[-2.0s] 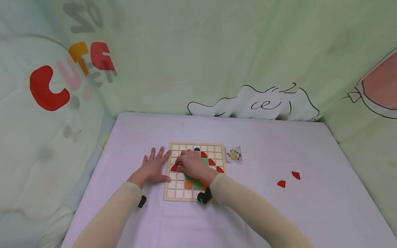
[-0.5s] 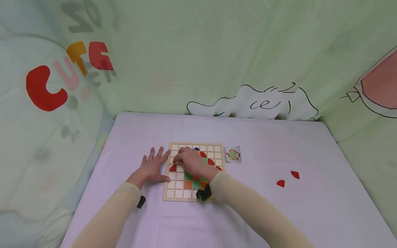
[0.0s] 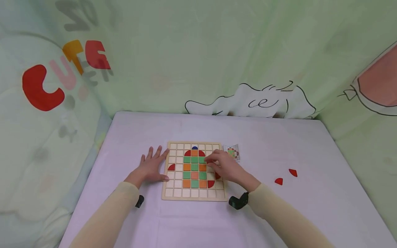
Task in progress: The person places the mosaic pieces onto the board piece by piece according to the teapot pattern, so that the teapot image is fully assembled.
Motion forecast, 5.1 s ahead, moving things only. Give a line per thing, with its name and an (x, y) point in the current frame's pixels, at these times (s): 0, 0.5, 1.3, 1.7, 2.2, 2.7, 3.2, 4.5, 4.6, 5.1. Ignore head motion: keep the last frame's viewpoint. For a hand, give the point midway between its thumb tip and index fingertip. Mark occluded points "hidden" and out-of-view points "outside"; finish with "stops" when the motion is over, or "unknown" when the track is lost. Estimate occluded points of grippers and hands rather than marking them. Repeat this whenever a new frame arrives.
red quarter-circle tile: (279, 181) (279, 181) (279, 181) (275, 182) (267, 183) (263, 181) (233, 173) (179, 166) stops
right hand: (216, 164) (262, 169) (287, 182) (285, 184) (276, 186) (271, 183) (242, 175) (189, 169) stops

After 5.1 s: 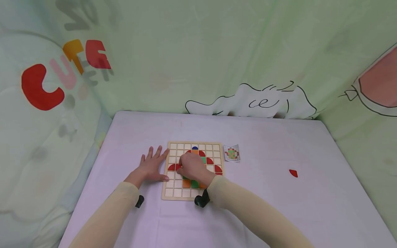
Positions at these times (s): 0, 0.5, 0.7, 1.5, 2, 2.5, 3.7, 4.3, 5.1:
red quarter-circle tile: (293, 173) (293, 173) (293, 173) (293, 173) (293, 172) (293, 172) (256, 165) (219, 166) (181, 175)
right hand: (188, 169) (191, 167) (191, 167) (250, 158) (298, 165) (304, 173) (266, 167) (230, 167) (191, 177)

